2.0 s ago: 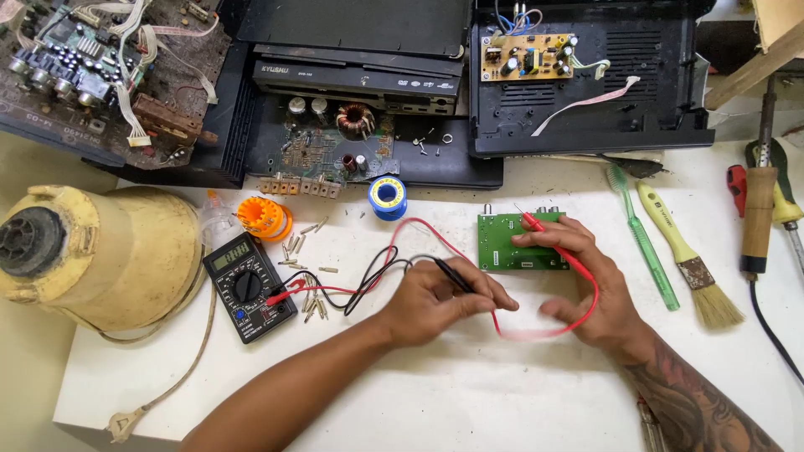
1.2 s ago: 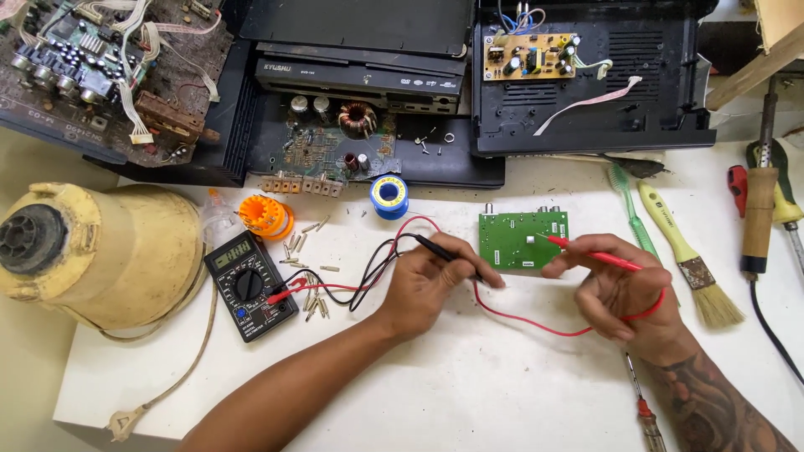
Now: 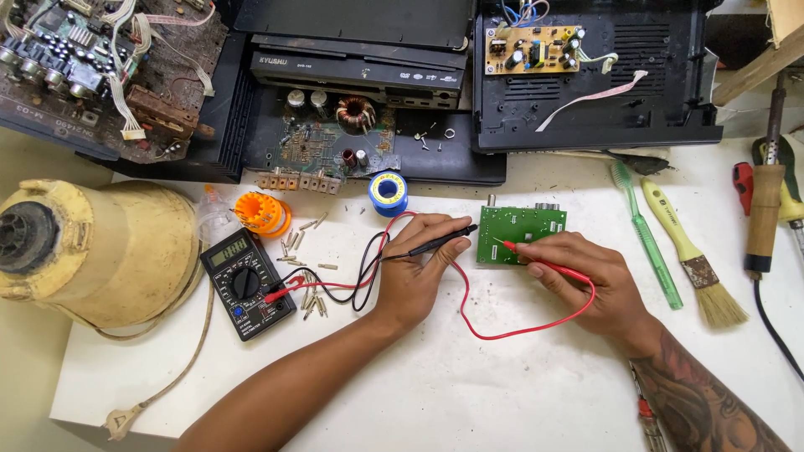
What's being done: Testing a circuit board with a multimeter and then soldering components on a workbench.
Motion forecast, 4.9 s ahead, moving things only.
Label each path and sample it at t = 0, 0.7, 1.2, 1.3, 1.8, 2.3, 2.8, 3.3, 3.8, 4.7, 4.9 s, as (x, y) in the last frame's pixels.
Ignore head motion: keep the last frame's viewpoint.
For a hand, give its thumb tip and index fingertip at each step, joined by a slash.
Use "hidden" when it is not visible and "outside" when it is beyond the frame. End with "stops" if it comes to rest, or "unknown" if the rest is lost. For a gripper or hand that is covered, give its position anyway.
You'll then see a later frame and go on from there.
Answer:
left hand: (463, 236)/(467, 215) (461, 236)/(461, 230) (463, 238)/(462, 232) (462, 237)/(461, 233) (463, 238)/(464, 232) (464, 239)/(467, 234) (463, 237)/(466, 232) (468, 241)/(471, 237) stops

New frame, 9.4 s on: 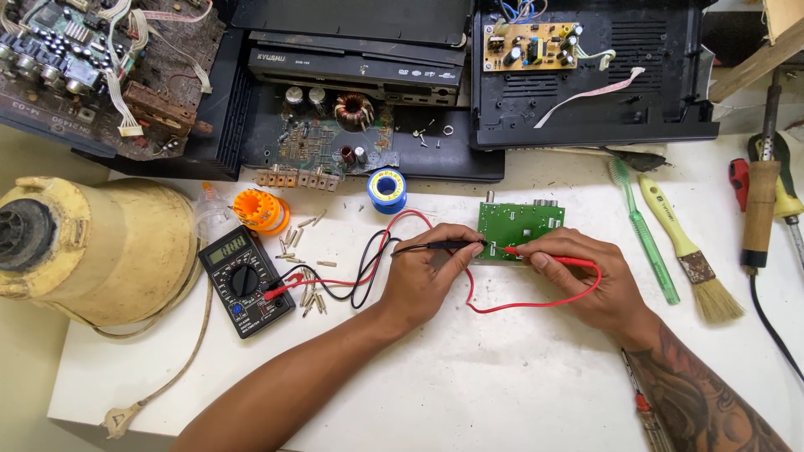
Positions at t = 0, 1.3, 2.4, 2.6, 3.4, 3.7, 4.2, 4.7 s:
red multimeter probe: (548, 257) (547, 260) (547, 260) (546, 261) (573, 248) (563, 254) stops
right hand: (537, 254)/(520, 249) (536, 257)/(520, 254) (536, 258)/(518, 257) (536, 259)/(518, 255) (567, 245)/(549, 240) (552, 253)/(535, 250) (550, 259)/(534, 250) (545, 259)/(531, 252)

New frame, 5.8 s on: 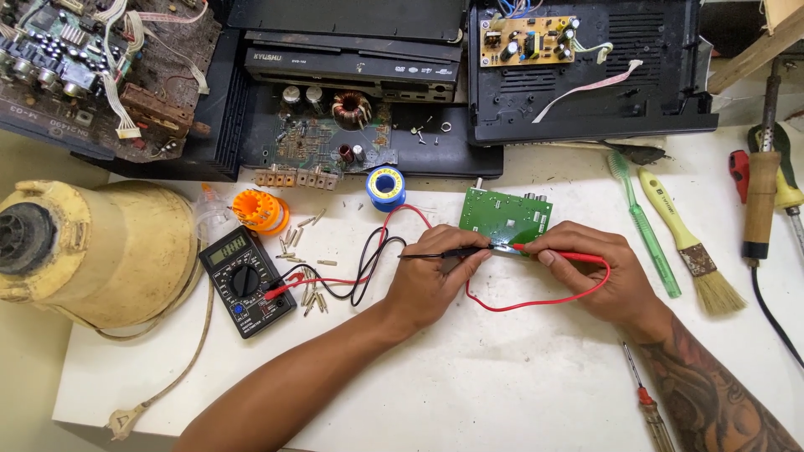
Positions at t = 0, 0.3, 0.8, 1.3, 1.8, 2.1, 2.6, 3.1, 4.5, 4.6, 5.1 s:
black multimeter probe: (466, 251) (466, 251) (466, 252) (467, 252) (465, 252) (467, 252) (466, 252) (452, 229) (455, 213) stops
red multimeter probe: (557, 254) (556, 253) (556, 254) (558, 253) (560, 253) (560, 253) (560, 253) (585, 231) (557, 218) (558, 218) (553, 224)
left hand: (483, 251)/(487, 244) (483, 251)/(487, 244) (483, 251)/(486, 243) (483, 251)/(487, 243) (482, 252)/(486, 243) (482, 252)/(487, 242) (483, 252)/(487, 244) (476, 228)/(475, 218) (480, 213)/(479, 203) (480, 214)/(479, 203) (474, 213)/(473, 204)
right hand: (543, 252)/(527, 247) (543, 253)/(528, 249) (543, 251)/(527, 248) (543, 251)/(529, 248) (545, 251)/(531, 250) (547, 249)/(531, 248) (547, 251)/(532, 250) (576, 230)/(562, 217) (539, 221)/(537, 207) (540, 221)/(537, 205) (534, 226)/(529, 208)

